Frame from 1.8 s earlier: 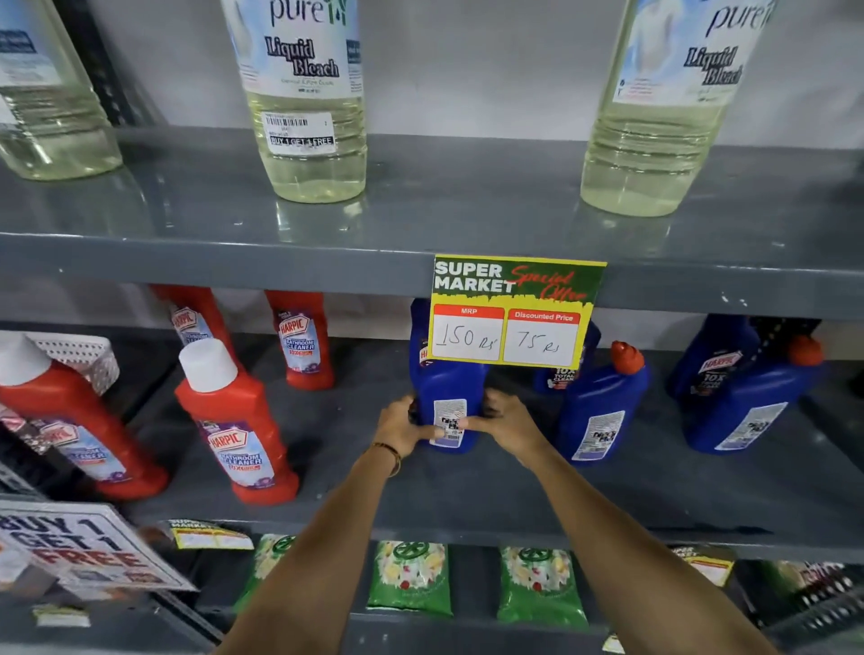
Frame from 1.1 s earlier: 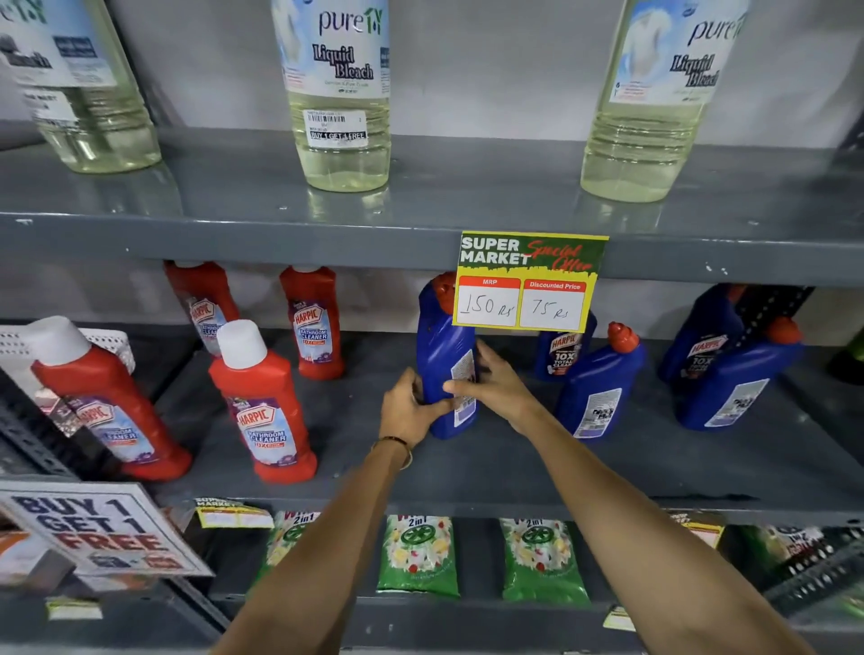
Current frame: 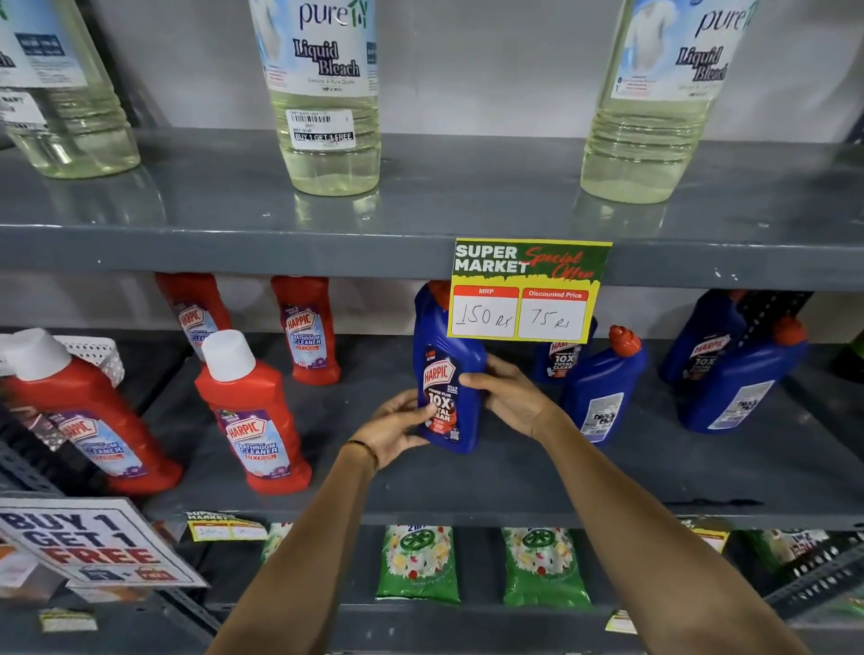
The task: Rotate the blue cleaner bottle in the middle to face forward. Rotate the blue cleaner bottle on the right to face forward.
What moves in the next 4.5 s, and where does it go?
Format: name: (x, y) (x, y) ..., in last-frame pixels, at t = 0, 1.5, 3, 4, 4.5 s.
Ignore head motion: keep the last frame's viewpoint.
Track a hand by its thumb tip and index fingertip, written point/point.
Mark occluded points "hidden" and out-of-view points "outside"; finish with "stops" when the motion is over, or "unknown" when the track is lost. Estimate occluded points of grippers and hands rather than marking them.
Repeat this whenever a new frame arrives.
blue Harpic cleaner bottle: (603, 390) (603, 390) (622, 377) (593, 381) (591, 387)
left hand: (436, 411)/(437, 396) (505, 450)/(484, 437) (606, 412)/(591, 395) (595, 422)/(561, 398) (583, 428)/(555, 410)
right hand: (456, 383)/(450, 356) (572, 447)/(579, 438) (608, 394)/(606, 363) (615, 388)/(605, 355) (615, 399)/(604, 364)

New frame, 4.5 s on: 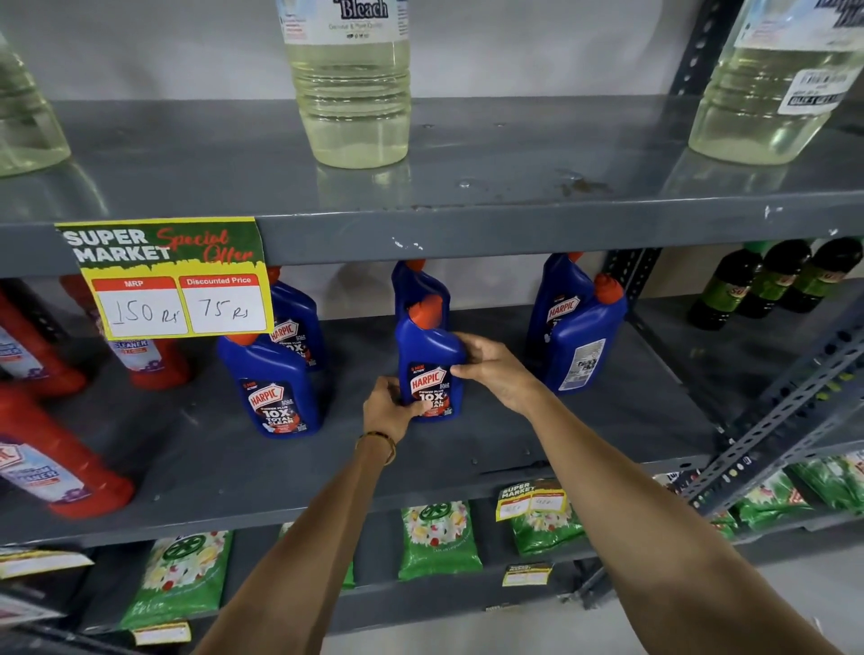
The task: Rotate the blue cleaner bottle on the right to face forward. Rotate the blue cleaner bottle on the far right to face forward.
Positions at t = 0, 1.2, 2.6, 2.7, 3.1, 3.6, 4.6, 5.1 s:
blue Harpic cleaner bottle: (583, 340) (575, 339) (609, 338) (610, 340) (595, 344) (595, 348) (595, 359) (616, 387)
left hand: (429, 405)/(405, 389) (575, 379)/(550, 359) (601, 373)/(594, 365) (603, 378)/(584, 365) (597, 381)/(558, 365) (597, 387)/(566, 369) (586, 408)/(567, 392) (604, 443)/(579, 422)
right hand: (450, 373)/(446, 338) (586, 361)/(588, 341) (617, 339)/(602, 325) (616, 344)/(603, 329) (612, 355)/(603, 323) (617, 360)/(601, 324) (604, 409)/(597, 388) (625, 441)/(618, 417)

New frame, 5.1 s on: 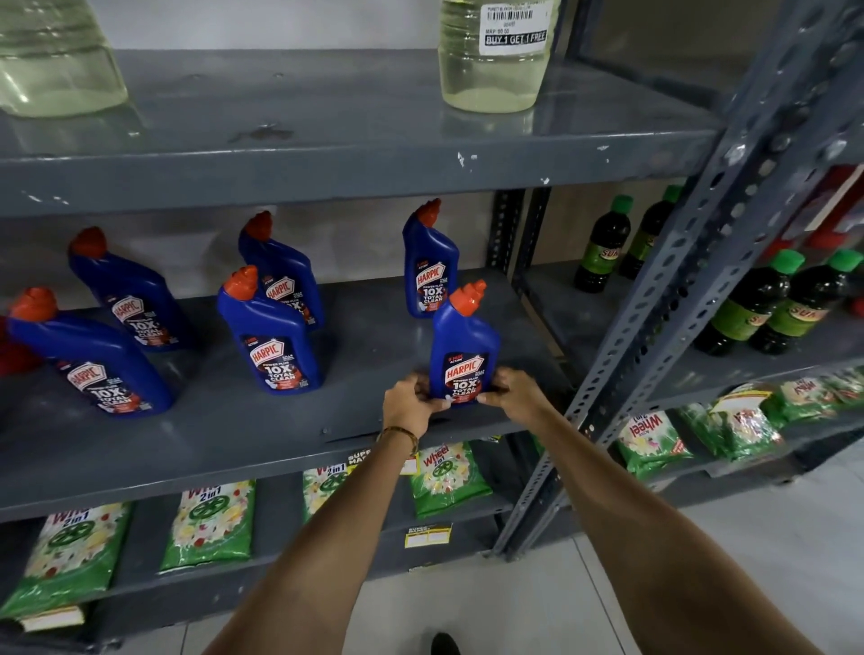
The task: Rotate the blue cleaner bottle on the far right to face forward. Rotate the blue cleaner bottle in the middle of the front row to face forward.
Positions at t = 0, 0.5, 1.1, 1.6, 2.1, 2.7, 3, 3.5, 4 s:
blue Harpic cleaner bottle: (269, 339) (269, 339) (269, 339) (269, 339) (269, 339) (270, 350) (271, 370) (271, 381) (271, 383)
left hand: (452, 406)/(434, 387) (454, 414)/(436, 397) (447, 416)/(427, 392) (303, 424)/(289, 404) (261, 390)/(249, 381) (267, 393)/(261, 383) (266, 415)/(258, 402) (266, 427)/(259, 414) (264, 431)/(256, 416)
right hand: (477, 403)/(478, 381) (482, 409)/(481, 388) (479, 410)/(486, 389) (425, 425)/(442, 419) (304, 390)/(329, 368) (300, 389)/(311, 373) (301, 410)/(315, 396) (302, 422)/(313, 407) (299, 426)/(310, 406)

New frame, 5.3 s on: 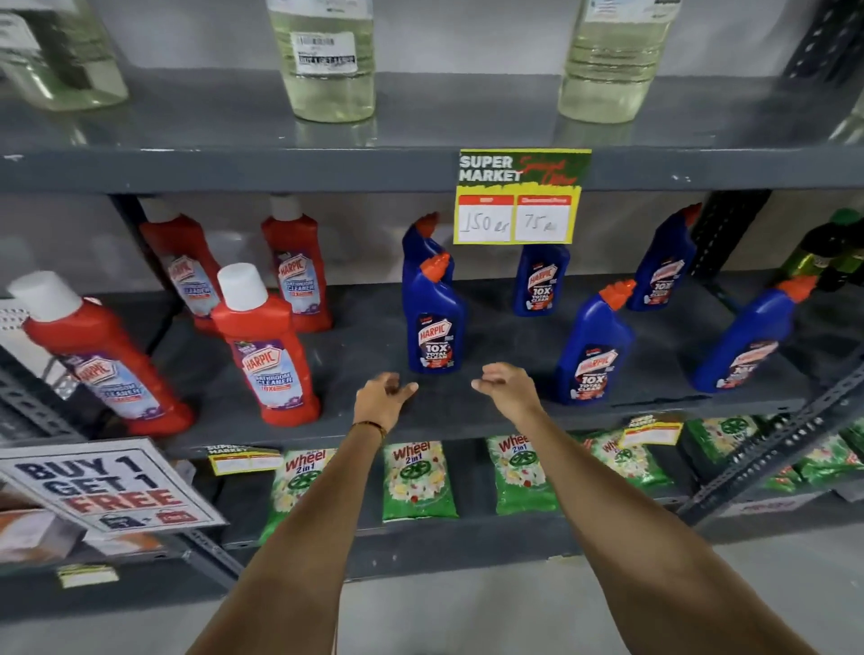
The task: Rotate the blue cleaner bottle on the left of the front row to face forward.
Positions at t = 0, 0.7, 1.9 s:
blue Harpic cleaner bottle: (435, 321) (435, 320) (441, 361)
left hand: (415, 385)/(397, 379) (426, 359)/(413, 351) (430, 406)/(413, 400)
right hand: (473, 384)/(483, 371) (446, 359)/(451, 345) (457, 402)/(462, 393)

